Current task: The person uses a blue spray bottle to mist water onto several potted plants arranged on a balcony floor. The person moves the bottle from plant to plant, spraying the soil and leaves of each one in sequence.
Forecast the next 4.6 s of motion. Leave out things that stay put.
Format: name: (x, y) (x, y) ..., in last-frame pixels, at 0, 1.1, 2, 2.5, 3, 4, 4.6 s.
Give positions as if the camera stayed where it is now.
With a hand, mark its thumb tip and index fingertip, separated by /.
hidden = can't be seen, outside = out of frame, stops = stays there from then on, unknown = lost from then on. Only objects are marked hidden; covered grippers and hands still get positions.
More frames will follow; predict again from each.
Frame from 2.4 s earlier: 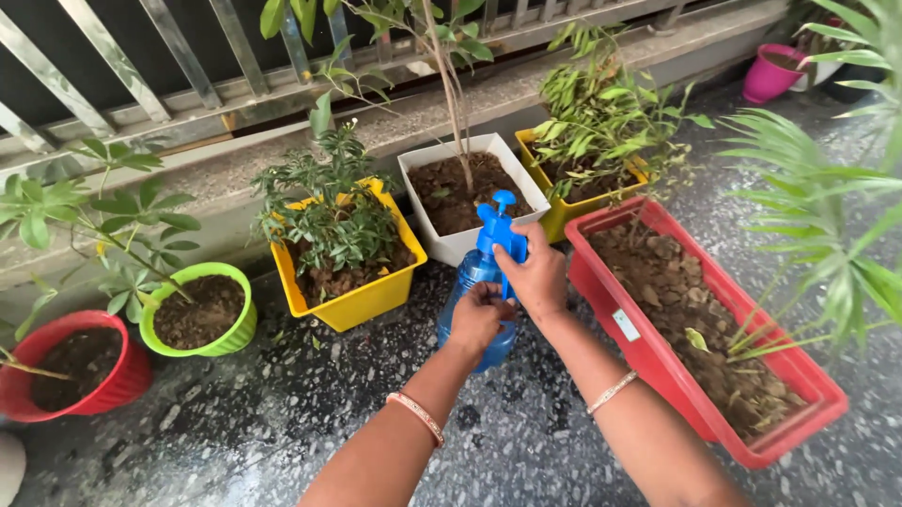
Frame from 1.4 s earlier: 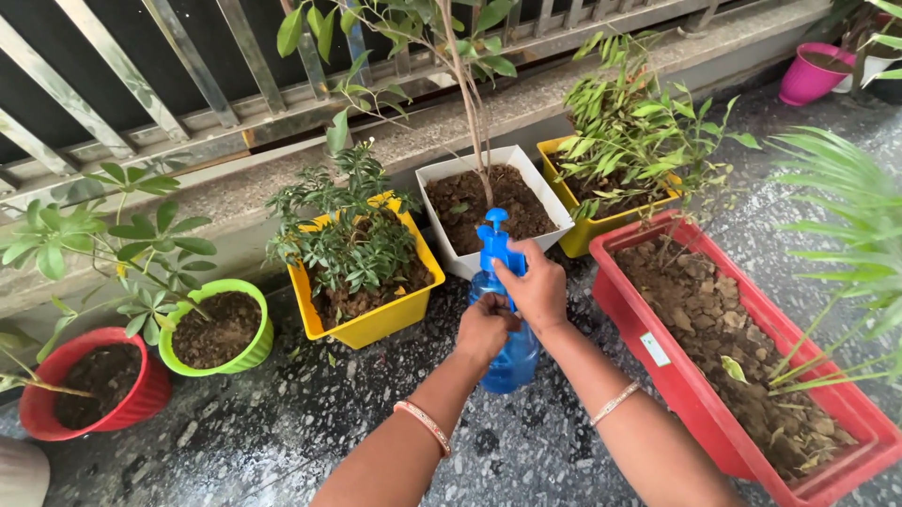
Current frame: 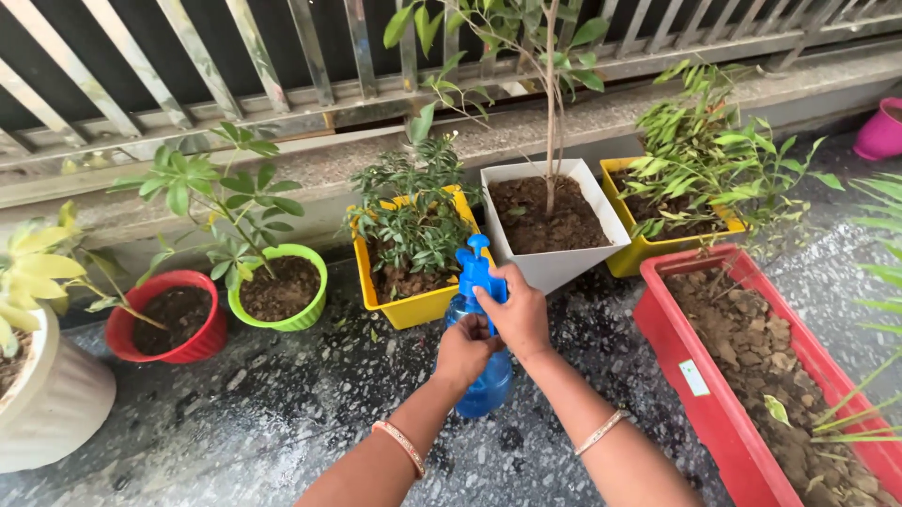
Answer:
blue spray bottle: (479, 331) (474, 332) (505, 312) (532, 314) (489, 340) (461, 350) (458, 341)
left hand: (504, 342)/(495, 330) (498, 347)/(487, 339) (525, 333)/(515, 326) (553, 335)/(544, 324) (510, 349)/(495, 344) (480, 363)/(470, 354) (476, 363)/(469, 350)
right hand: (477, 288)/(495, 273) (468, 295)/(486, 278) (507, 276)/(529, 261) (542, 273)/(561, 269) (483, 295)/(499, 279) (453, 310)/(468, 300) (451, 314)/(471, 286)

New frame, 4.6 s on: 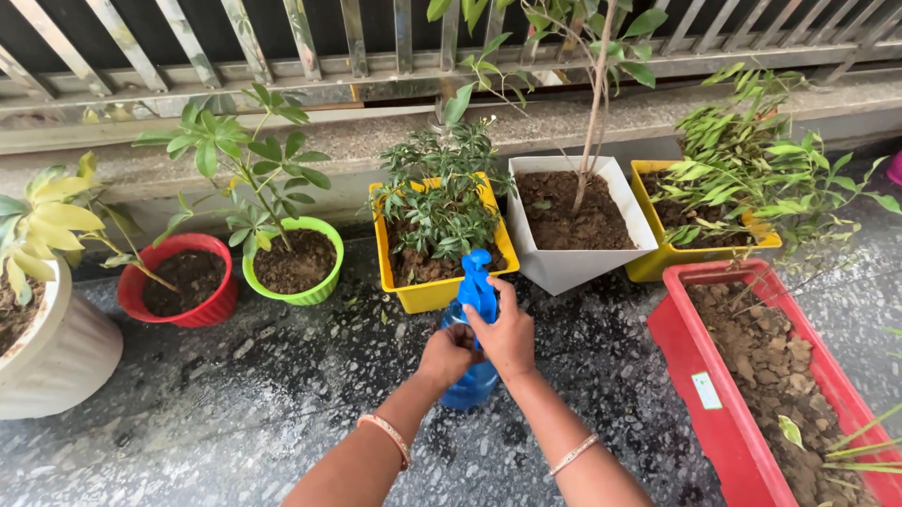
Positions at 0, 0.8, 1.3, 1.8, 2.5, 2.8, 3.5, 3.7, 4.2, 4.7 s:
left hand: (484, 357)/(478, 343) (471, 295)/(468, 306) (468, 286)/(463, 305) (468, 292)/(462, 305) (467, 290)/(460, 306) (468, 292)/(460, 305) (466, 292)/(458, 309) (465, 293)/(458, 309) (464, 292)/(456, 305) (458, 290)/(452, 304)
right hand: (467, 307)/(489, 280) (461, 314)/(490, 276) (462, 313)/(486, 275) (461, 314)/(484, 276) (459, 314)/(482, 274) (460, 315)/(483, 275) (458, 316)/(480, 277) (458, 318)/(478, 278) (455, 317)/(469, 281) (454, 318)/(466, 282)

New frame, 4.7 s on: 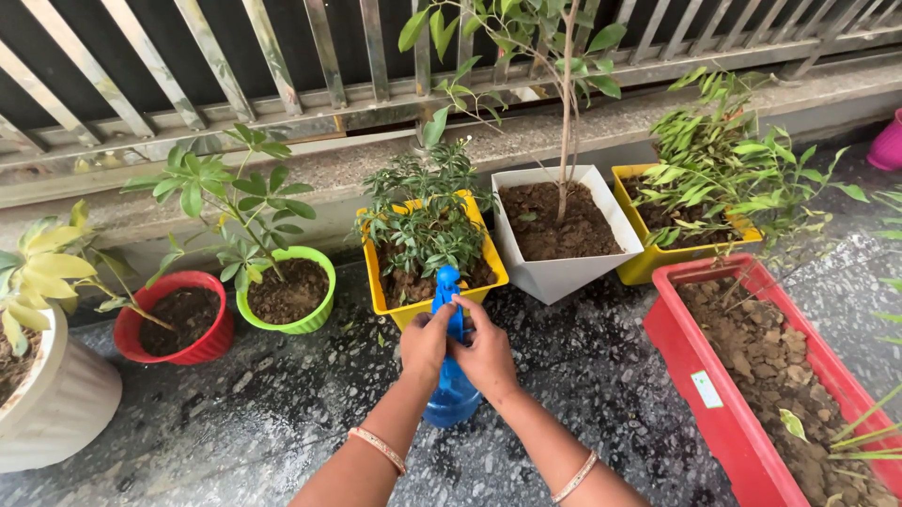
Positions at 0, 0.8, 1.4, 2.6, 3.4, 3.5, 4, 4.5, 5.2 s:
blue spray bottle: (450, 351) (447, 352) (448, 354) (523, 316) (528, 320) (530, 322) (534, 331) (536, 326) (595, 339)
left hand: (448, 309)/(443, 323) (451, 312)/(445, 327) (448, 313)/(443, 327) (541, 277)/(531, 292) (541, 273)/(529, 294) (540, 276)/(533, 292) (549, 294)/(541, 291) (556, 301)/(541, 289) (628, 318)/(604, 296)
right hand: (445, 336)/(454, 300) (445, 337)/(452, 300) (445, 340)/(453, 300) (529, 294)/(548, 272) (528, 296)/(550, 267) (530, 296)/(549, 268) (544, 296)/(551, 279) (538, 288)/(551, 280) (613, 295)/(639, 268)

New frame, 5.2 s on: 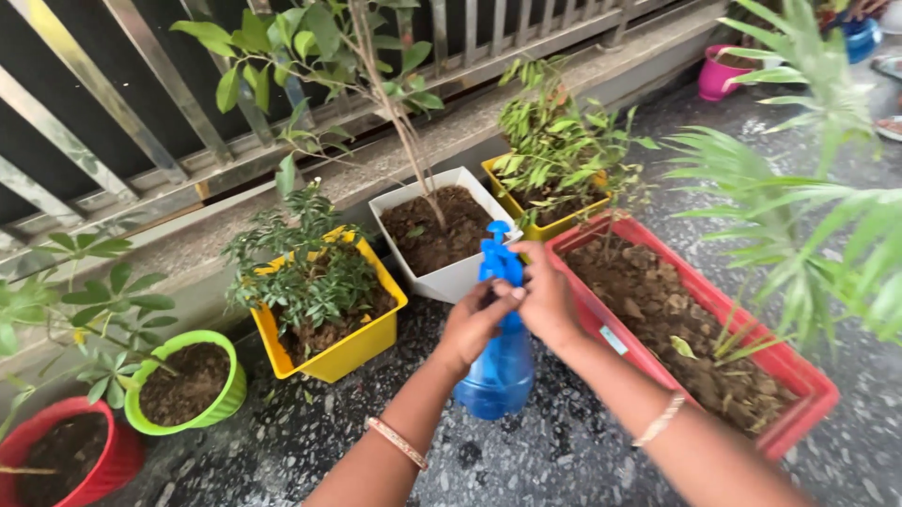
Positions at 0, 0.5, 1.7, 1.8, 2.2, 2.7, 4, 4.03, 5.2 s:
blue spray bottle: (496, 327) (593, 332) (611, 356) (611, 357) (609, 360) (591, 349) (530, 280) stops
left hand: (514, 299)/(498, 283) (636, 375)/(605, 309) (645, 388)/(616, 338) (643, 387)/(615, 337) (637, 390)/(612, 342) (619, 382)/(594, 330) (562, 320)/(540, 268) stops
right hand: (499, 281)/(513, 249) (610, 292)/(632, 268) (615, 309)/(630, 297) (616, 310)/(634, 293) (611, 311)/(625, 299) (594, 300)/(608, 280) (542, 245)/(553, 234) stops

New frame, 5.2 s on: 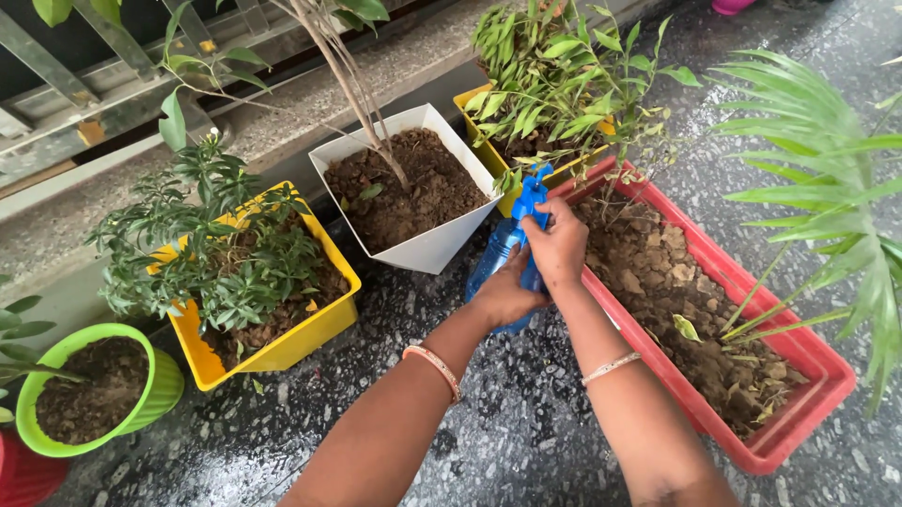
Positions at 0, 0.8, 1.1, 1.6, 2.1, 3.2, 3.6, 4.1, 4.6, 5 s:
blue spray bottle: (513, 256) (470, 265) (367, 356) (190, 434) (158, 452) (134, 494) (146, 462) (116, 465) (145, 445) (150, 442)
left hand: (551, 304)/(524, 241) (490, 297)/(469, 260) (370, 346)/(363, 315) (147, 378)/(194, 386) (119, 390)/(154, 388) (26, 422)/(89, 433) (79, 385)/(126, 389) (62, 362)/(103, 366) (104, 357)/(136, 357) (96, 361)/(135, 361)
right hand: (526, 217)/(538, 205) (465, 229)/(480, 196) (348, 329)/(342, 286) (182, 431)/(130, 380) (173, 469)/(129, 414) (155, 467)/(144, 440) (130, 474)/(136, 421) (80, 470)/(93, 418) (103, 455)/(112, 421) (114, 456)/(123, 413)

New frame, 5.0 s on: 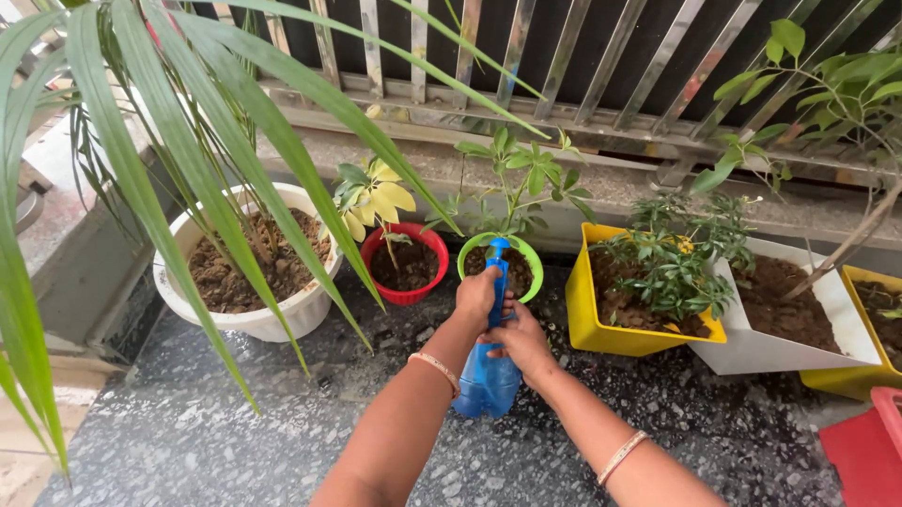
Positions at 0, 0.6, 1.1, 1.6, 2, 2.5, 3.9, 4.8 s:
blue spray bottle: (490, 337) (432, 327) (427, 334) (415, 334) (414, 332) (372, 324) (316, 337) (318, 348)
left hand: (498, 267)/(506, 282) (431, 256)/(442, 270) (421, 257)/(433, 275) (414, 261)/(425, 278) (416, 261)/(425, 272) (359, 249)/(371, 263) (298, 263)/(318, 274) (299, 270)/(317, 279)
right hand: (484, 330)/(492, 308) (436, 327)/(444, 283) (421, 331)/(435, 286) (412, 331)/(421, 292) (413, 332)/(422, 290) (371, 325)/(377, 278) (307, 365)/(314, 306) (307, 365)/(313, 315)

